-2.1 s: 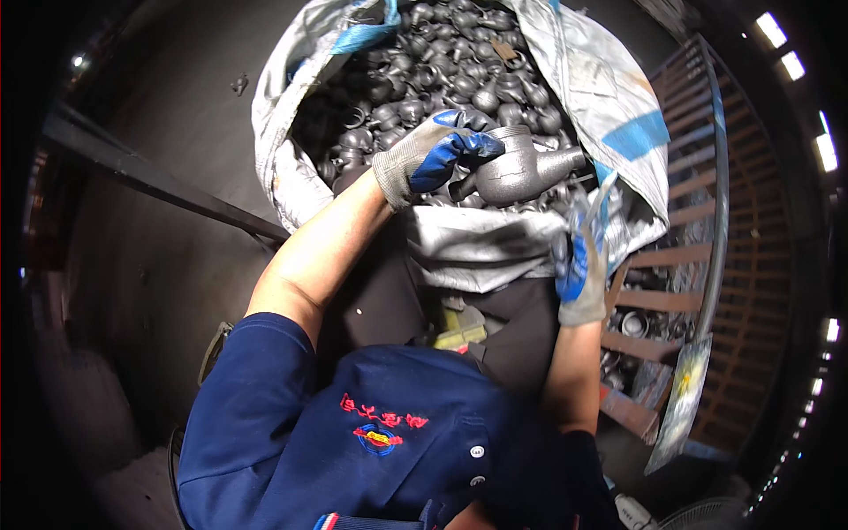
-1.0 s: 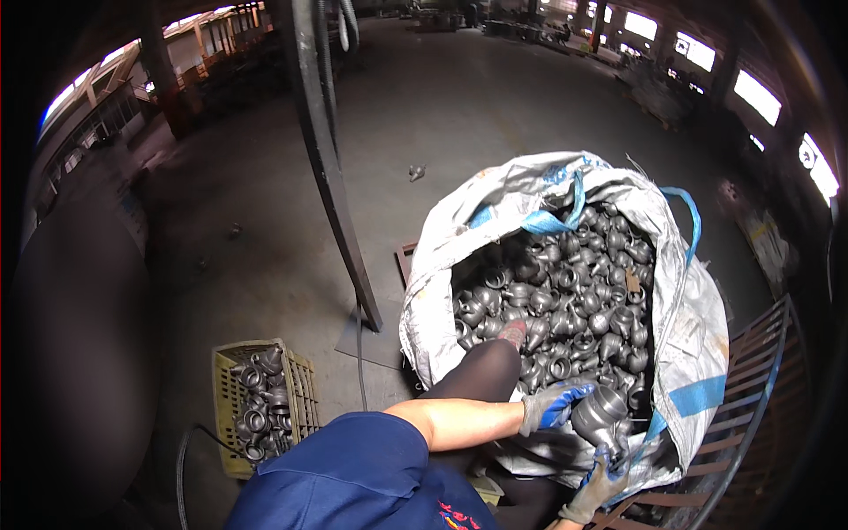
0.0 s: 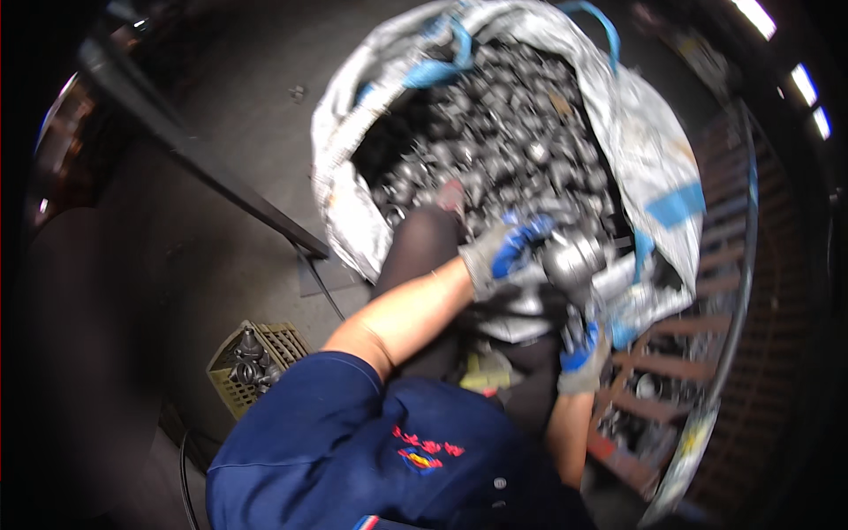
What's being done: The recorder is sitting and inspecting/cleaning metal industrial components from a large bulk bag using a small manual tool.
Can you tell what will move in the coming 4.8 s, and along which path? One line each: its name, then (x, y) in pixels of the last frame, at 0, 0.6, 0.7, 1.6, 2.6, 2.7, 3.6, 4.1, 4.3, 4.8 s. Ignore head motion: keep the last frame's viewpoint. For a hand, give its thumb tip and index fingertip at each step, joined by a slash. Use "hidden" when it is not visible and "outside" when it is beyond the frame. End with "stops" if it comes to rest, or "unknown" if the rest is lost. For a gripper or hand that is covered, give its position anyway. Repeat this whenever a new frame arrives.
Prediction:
grey metal casting with spout: (572, 261) (572, 277) (573, 280) (566, 280) (580, 258) (568, 253) stops
small metal scraper blade: hidden hidden hidden (620, 321) (600, 318) (603, 318) (609, 298) (597, 291) (599, 289) (588, 287)
left hand: (555, 225)/(572, 212) (568, 243)/(583, 224) (567, 249)/(582, 229) (548, 241)/(553, 242) (560, 225)/(593, 240) (551, 216)/(588, 233) (547, 226)/(585, 248) (547, 226)/(584, 250) (545, 225)/(578, 245) (547, 228)/(575, 239)
right hand: (596, 313)/(594, 301) (597, 317)/(585, 317) (600, 317)/(584, 323) (594, 320)/(599, 308) (586, 319)/(579, 304) (585, 317)/(586, 301) (608, 317)/(618, 285) (597, 319)/(603, 302) stops

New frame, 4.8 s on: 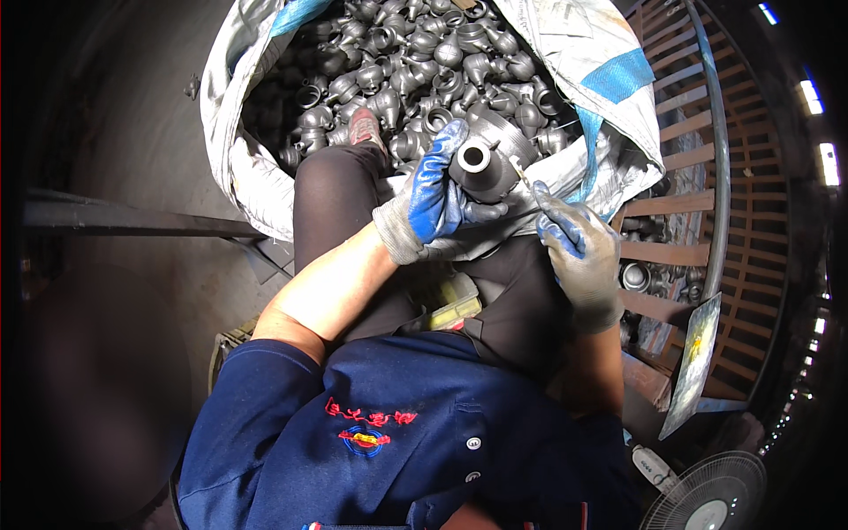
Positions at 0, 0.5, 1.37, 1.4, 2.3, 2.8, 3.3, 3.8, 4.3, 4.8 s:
grey metal casting with spout: (490, 158) (491, 158) (492, 157) (491, 157) (495, 162) (497, 167) (507, 179) (506, 183) (506, 184) (505, 177)
small metal scraper blade: (527, 184) (541, 189) (539, 182) (538, 182) (547, 193) (542, 195) (582, 188) (575, 181) (582, 182) (569, 197)
left hand: (454, 128)/(495, 131) (452, 126)/(504, 138) (451, 128)/(504, 141) (453, 128)/(505, 141) (452, 125)/(505, 140) (458, 133)/(504, 144) (474, 139)/(518, 156) (472, 145)/(516, 158) (470, 146)/(516, 160) (466, 143)/(524, 165)
right hand: (557, 224)/(552, 197) (560, 226)/(551, 193) (542, 226)/(548, 197) (542, 226)/(548, 196) (562, 239)/(556, 201) (563, 231)/(551, 199) (561, 215)/(568, 187) (539, 199)/(548, 184) (533, 199)/(543, 182) (518, 209)/(539, 167)

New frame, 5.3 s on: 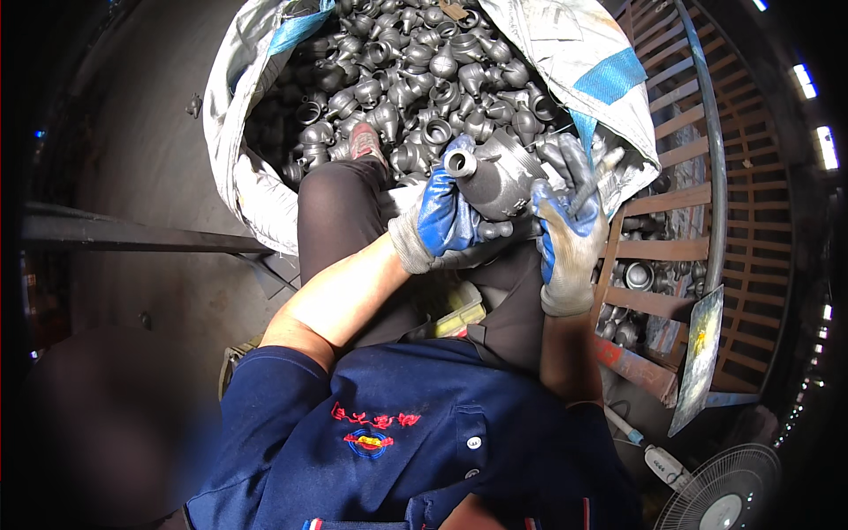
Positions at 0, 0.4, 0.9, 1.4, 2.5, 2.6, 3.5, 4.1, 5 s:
grey metal casting with spout: (498, 175) (498, 177) (498, 175) (491, 162) (482, 154) (482, 155) (480, 155) (498, 176) (497, 160)
small metal scraper blade: (594, 182) (579, 165) (592, 166) (553, 191) (506, 193) (509, 199) (518, 193) (551, 167) (583, 150)
left hand: (458, 142)/(517, 161) (464, 146)/(518, 164) (457, 141)/(515, 154) (447, 139)/(507, 147) (436, 137)/(480, 141) (435, 137)/(481, 144) (430, 136)/(487, 139) (459, 151)/(501, 160) (462, 139)/(520, 150)
right hand: (539, 187)/(570, 148) (533, 189)/(542, 160) (542, 186)/(547, 154) (549, 210)/(557, 173) (527, 238)/(524, 211) (531, 244)/(525, 210) (530, 234)/(530, 212) (511, 197)/(542, 148) (545, 173)/(557, 147)

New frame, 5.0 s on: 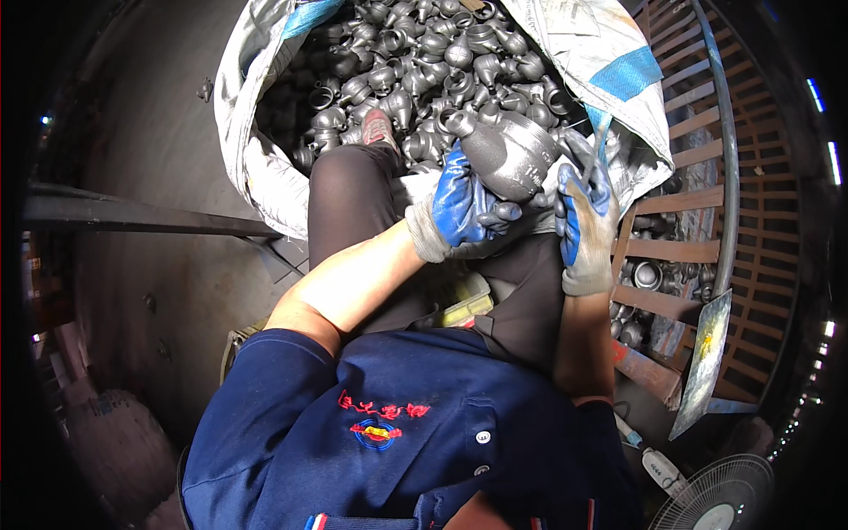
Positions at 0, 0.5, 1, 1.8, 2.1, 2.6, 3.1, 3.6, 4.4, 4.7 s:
grey metal casting with spout: (509, 155) (543, 206) (512, 183) (516, 222) (500, 210) (478, 185) (474, 184) (474, 183) (480, 183) (483, 189)
small metal scraper blade: (596, 148) (611, 173) hidden hidden (578, 178) (518, 198) (510, 193) (520, 200) (513, 212) (532, 193)
left hand: (474, 133)/(532, 146) (522, 168)/(550, 174) (476, 143)/(534, 154) (508, 231)/(513, 212) (488, 212)/(496, 191) (472, 203)/(487, 187) (470, 191)/(481, 176) (468, 185)/(479, 165) (477, 200)/(482, 172) (480, 202)/(487, 177)
right hand: (557, 170)/(570, 144) (598, 201)/(590, 169) (577, 195)/(555, 172) (554, 185)/(537, 174) (574, 181)/(569, 165) (533, 258)/(533, 227) (524, 240)/(525, 214) (534, 247)/(534, 220) (527, 241)/(516, 216) (541, 232)/(537, 197)

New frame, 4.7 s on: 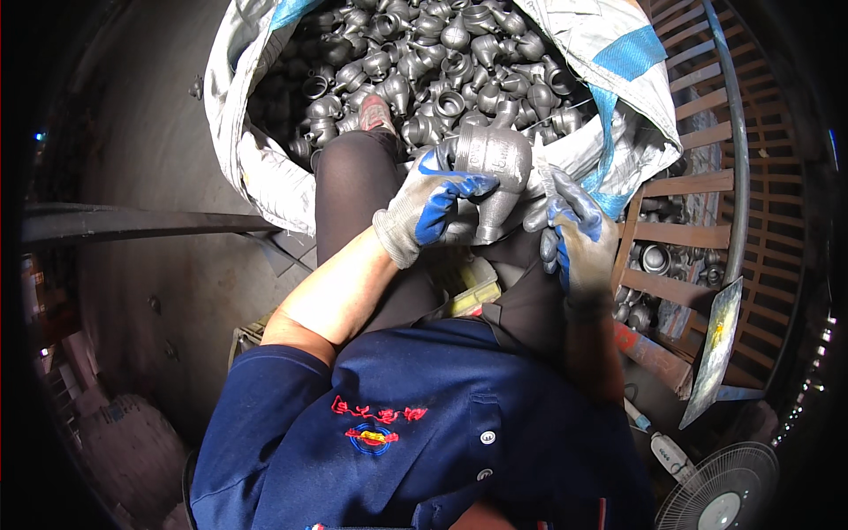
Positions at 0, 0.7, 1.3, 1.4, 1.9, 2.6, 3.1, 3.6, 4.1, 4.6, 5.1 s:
grey metal casting with spout: (494, 168) (484, 167) (485, 167) (486, 168) (489, 165) (487, 167) (486, 164) (493, 177) (526, 170) (446, 171) (451, 161)
small metal scraper blade: (545, 172) (523, 189) (531, 180) (530, 181) (526, 197) (528, 196) (526, 191) (543, 160) hidden hidden hidden
left hand: (492, 182)/(498, 156) (481, 174)/(492, 165) (473, 179)/(484, 170) (470, 172)/(479, 164) (486, 178)/(492, 153) (479, 189)/(487, 168) (478, 194)/(488, 175) (486, 188)/(496, 165) (508, 184)/(520, 199) (389, 177)/(407, 180) (430, 188)/(440, 182)
right hand: (555, 213)/(550, 177) (551, 240)/(547, 215) (557, 228)/(555, 200) (557, 229)/(554, 201) (550, 240)/(541, 209) (546, 237)/(536, 206) (543, 234)/(535, 202) (511, 191)/(529, 155) (551, 186)/(537, 174) (311, 158)/(298, 162) (278, 147)/(263, 157)

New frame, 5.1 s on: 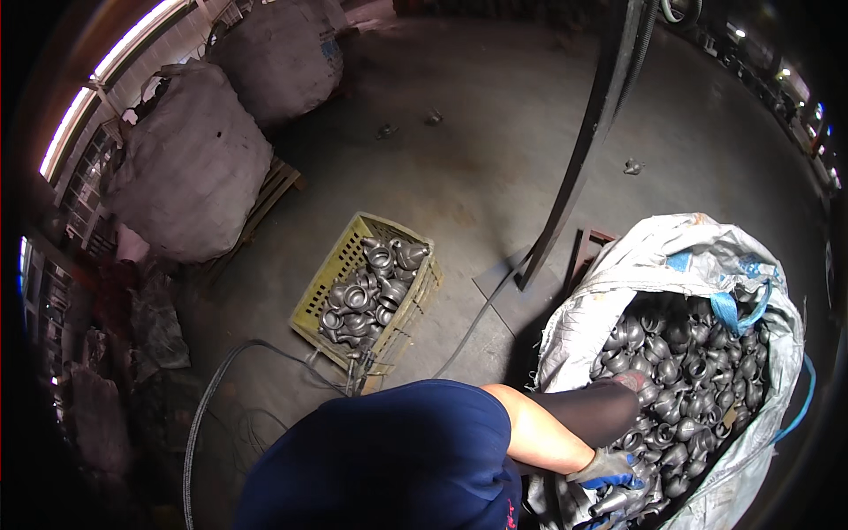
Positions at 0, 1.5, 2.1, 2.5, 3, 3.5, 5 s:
grey metal casting with spout: (628, 494) (591, 526) outside outside outside (561, 526) (580, 520)
left hand: (620, 494)/(618, 493) (632, 503)/(638, 502) (587, 527)/(628, 504) (605, 518)/(599, 514) (604, 526)/(620, 515) outside (607, 505)/(605, 505)
right hand: (634, 345)/(626, 328) outside outside outside outside outside/(583, 521) outside

